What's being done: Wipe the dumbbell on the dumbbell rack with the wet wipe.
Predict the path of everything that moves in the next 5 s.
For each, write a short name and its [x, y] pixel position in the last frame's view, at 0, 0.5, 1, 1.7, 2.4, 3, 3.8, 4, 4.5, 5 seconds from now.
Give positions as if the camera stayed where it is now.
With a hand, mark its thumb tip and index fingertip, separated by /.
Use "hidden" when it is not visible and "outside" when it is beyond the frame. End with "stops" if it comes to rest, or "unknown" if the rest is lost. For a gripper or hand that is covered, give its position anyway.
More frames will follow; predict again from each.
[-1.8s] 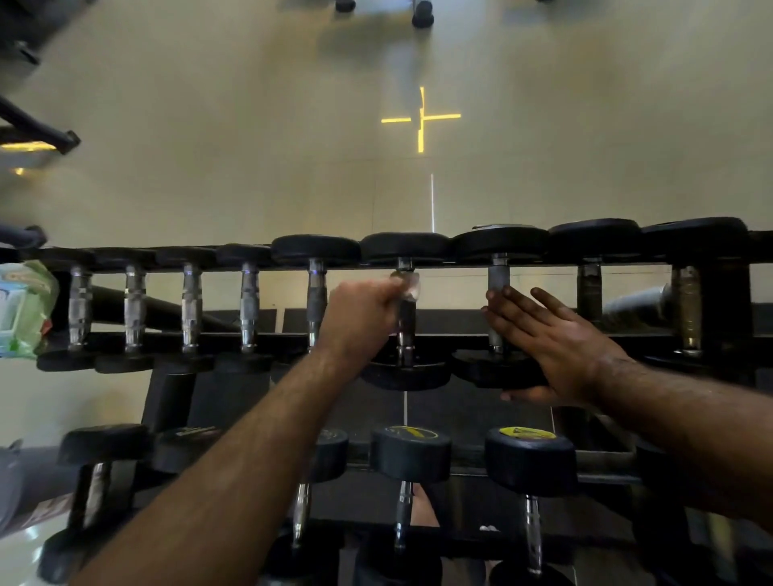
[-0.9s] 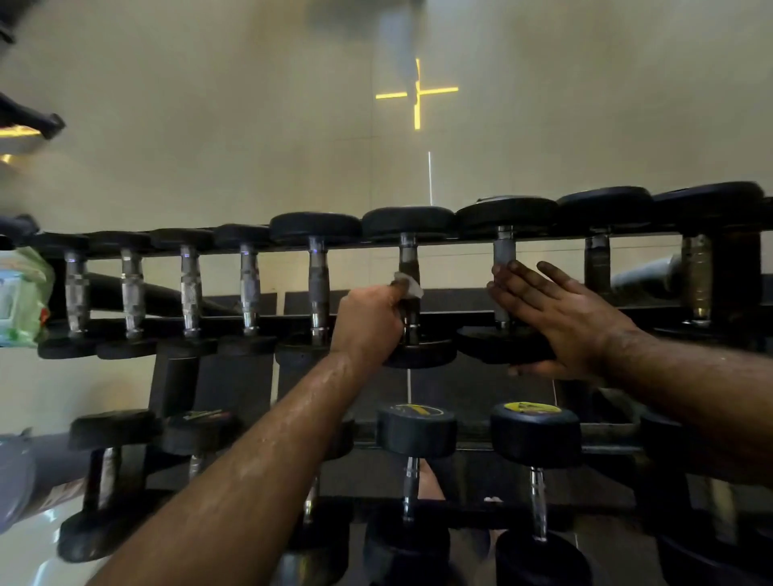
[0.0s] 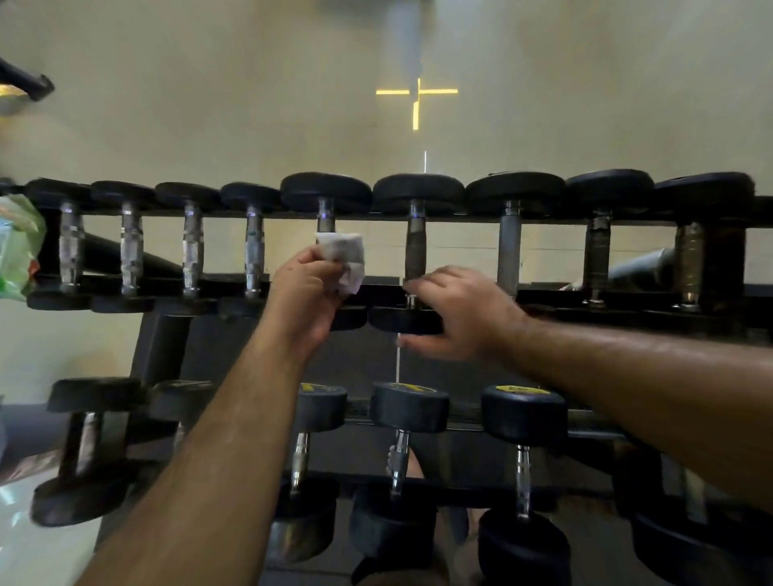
white wet wipe: [343, 260] [306, 246] [365, 229] [402, 263] [415, 272] [426, 281] [428, 268] [432, 312] outside hidden
left hand: [346, 274]/[352, 254] [309, 244]/[310, 238] [369, 227]/[369, 220] [393, 265]/[399, 261] [415, 302]/[432, 305] [433, 278]/[433, 278] [421, 270]/[432, 248] [417, 302]/[438, 279] outside unknown
right hand: [398, 339]/[411, 287] [385, 325]/[383, 309] [440, 338]/[435, 269] [490, 331]/[501, 247] [488, 334]/[500, 251] [489, 331]/[499, 254] [491, 324]/[502, 248] [481, 310]/[496, 253] outside unknown

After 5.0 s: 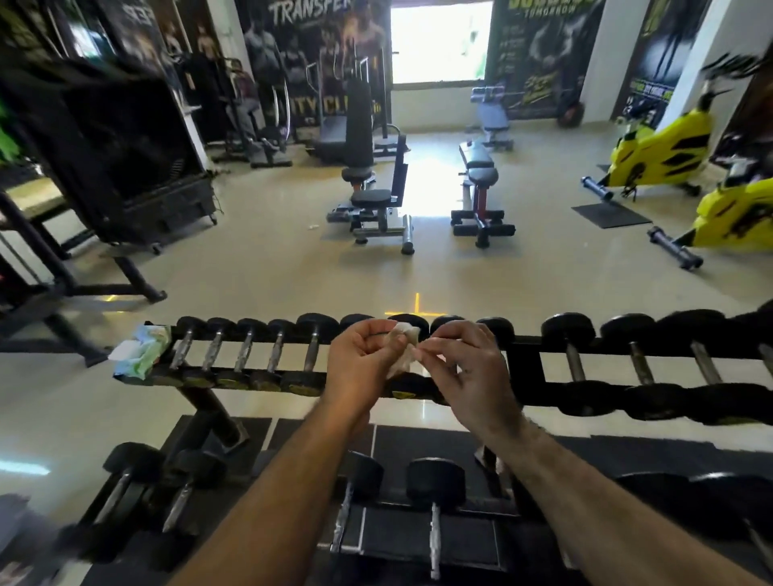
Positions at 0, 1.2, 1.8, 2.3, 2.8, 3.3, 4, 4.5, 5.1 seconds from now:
white wet wipe: [405, 344] [416, 374] [394, 364] [420, 331] [417, 342] [414, 353] [422, 364] [405, 353] [386, 341]
left hand: [404, 341]/[400, 331] [402, 388]/[421, 360] [390, 366]/[393, 359] [411, 334]/[417, 331] [404, 348]/[410, 349] [410, 358]/[414, 354] [417, 362]/[422, 362] [400, 367]/[401, 366] [390, 342]/[390, 339]
right hand: [421, 352]/[422, 343] [446, 371]/[448, 358] [421, 373]/[438, 347] [409, 368]/[438, 339] [407, 368]/[439, 337] [407, 369]/[436, 341] [407, 370]/[435, 343] stops

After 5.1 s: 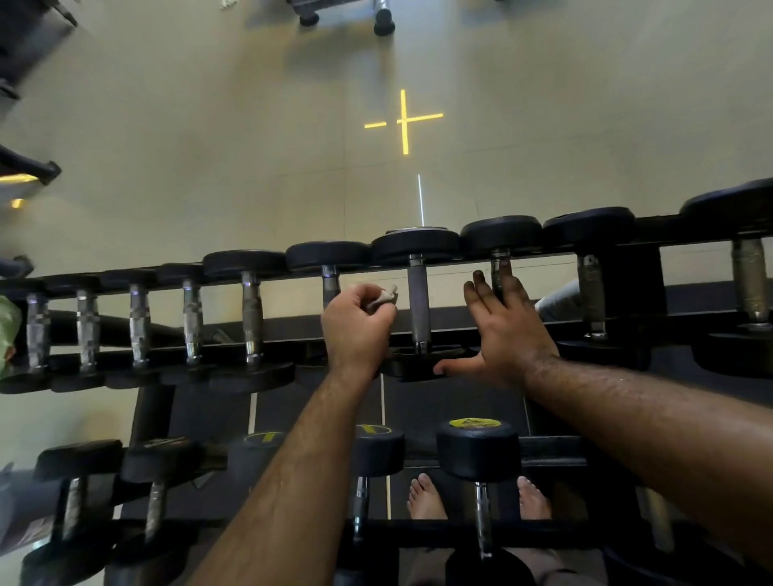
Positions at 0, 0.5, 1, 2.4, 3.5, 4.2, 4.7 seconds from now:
white wet wipe: [383, 298] [308, 303] [351, 309] hidden [436, 334] [373, 322] [323, 313]
left hand: [391, 300]/[389, 294] [322, 304]/[313, 298] [359, 313]/[352, 303] [441, 348]/[444, 334] [435, 326]/[438, 321] [416, 341]/[424, 342] [325, 310]/[325, 313]
right hand: [434, 360]/[468, 281] [393, 365]/[395, 349] [412, 388]/[416, 331] [450, 368]/[485, 275] [447, 369]/[485, 279] [449, 370]/[481, 284] [370, 399]/[382, 346]

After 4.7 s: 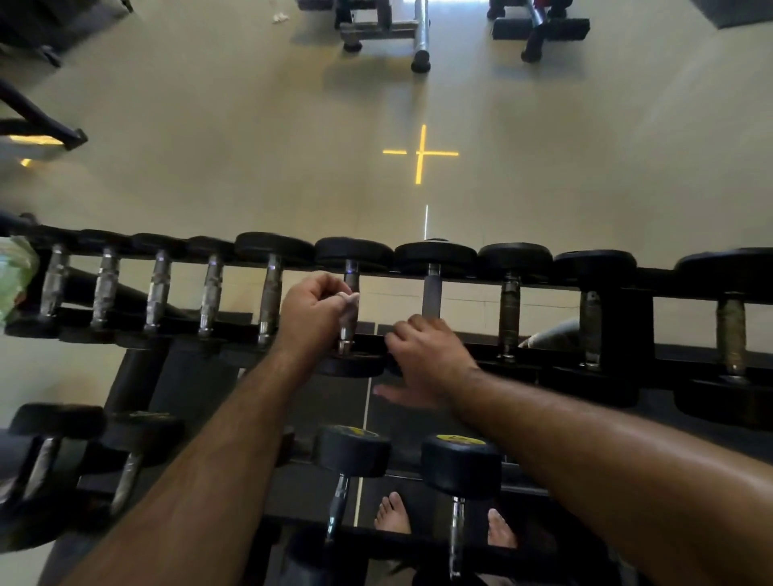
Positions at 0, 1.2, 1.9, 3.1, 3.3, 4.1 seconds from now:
white wet wipe: [348, 301] [400, 289] [410, 336] [419, 328] [433, 346] [495, 313]
left hand: [350, 299]/[350, 301] [406, 286]/[406, 284] [397, 338]/[409, 341] [406, 326]/[420, 329] [431, 346]/[430, 344] [501, 314]/[498, 311]
right hand: [375, 390]/[392, 345] [450, 350]/[510, 285] [450, 352]/[509, 288] [450, 351]/[508, 289] [448, 352]/[509, 289] [566, 399]/[599, 321]

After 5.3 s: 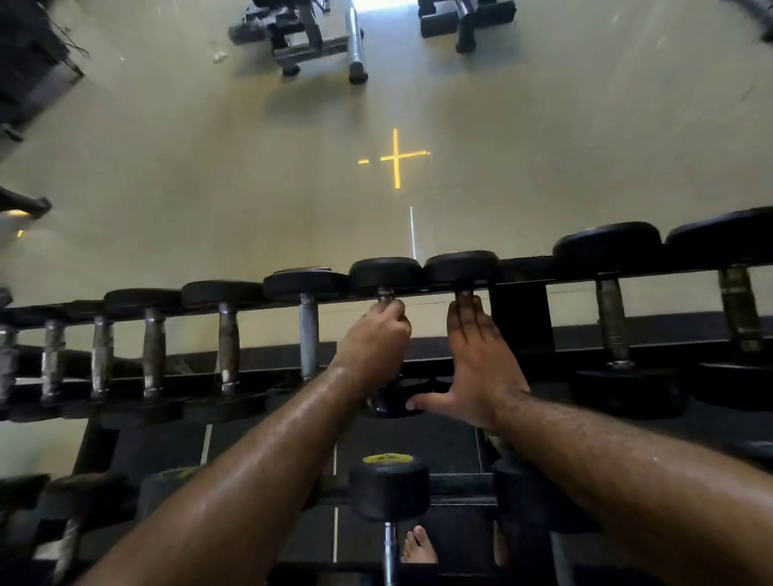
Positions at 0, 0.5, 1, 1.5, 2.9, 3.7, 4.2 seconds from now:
white wet wipe: hidden [397, 371] [388, 350] [386, 352] [334, 349] [326, 339] [397, 304]
left hand: [398, 344]/[406, 330] [395, 363]/[404, 357] [375, 346]/[387, 343] [387, 353]/[383, 348] [322, 360]/[335, 338] [327, 338]/[321, 327] [382, 328]/[391, 309]
right hand: [403, 399]/[456, 298] [403, 398]/[456, 297] [403, 399]/[454, 300] [402, 397]/[454, 300] [347, 446]/[365, 352] [373, 427]/[374, 379] [398, 404]/[466, 295]

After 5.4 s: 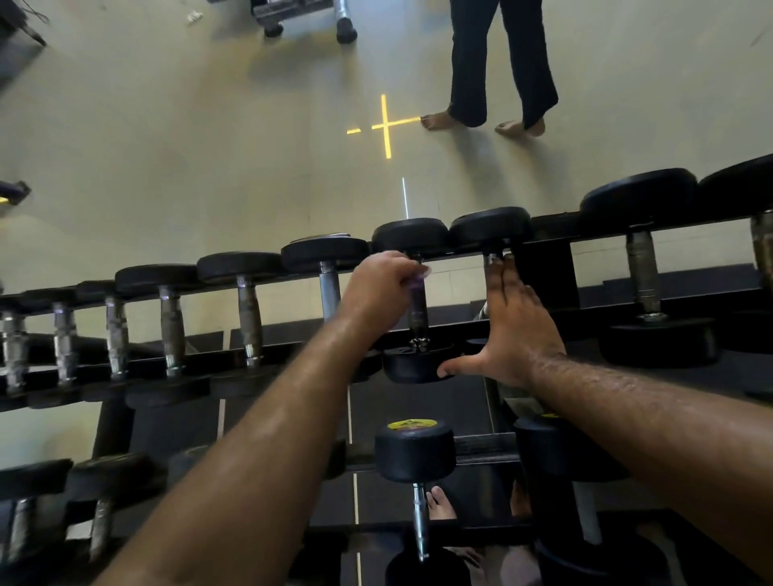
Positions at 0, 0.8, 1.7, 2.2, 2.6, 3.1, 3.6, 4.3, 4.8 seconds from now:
white wet wipe: [419, 273] [418, 324] [372, 299] [318, 308] [342, 311] [406, 271] [411, 265] [419, 258] [405, 273]
left hand: [411, 280]/[420, 272] [413, 325]/[420, 324] [372, 308]/[376, 295] [316, 319]/[315, 303] [351, 314]/[348, 304] [396, 282]/[408, 282] [405, 327]/[405, 324] [410, 270]/[415, 262] [397, 288]/[406, 286]
right hand: [432, 368]/[496, 254] [432, 369]/[496, 256] [413, 400]/[432, 290] [398, 376]/[395, 352] [410, 392]/[411, 326] [426, 368]/[493, 256] [425, 366]/[486, 262] stops

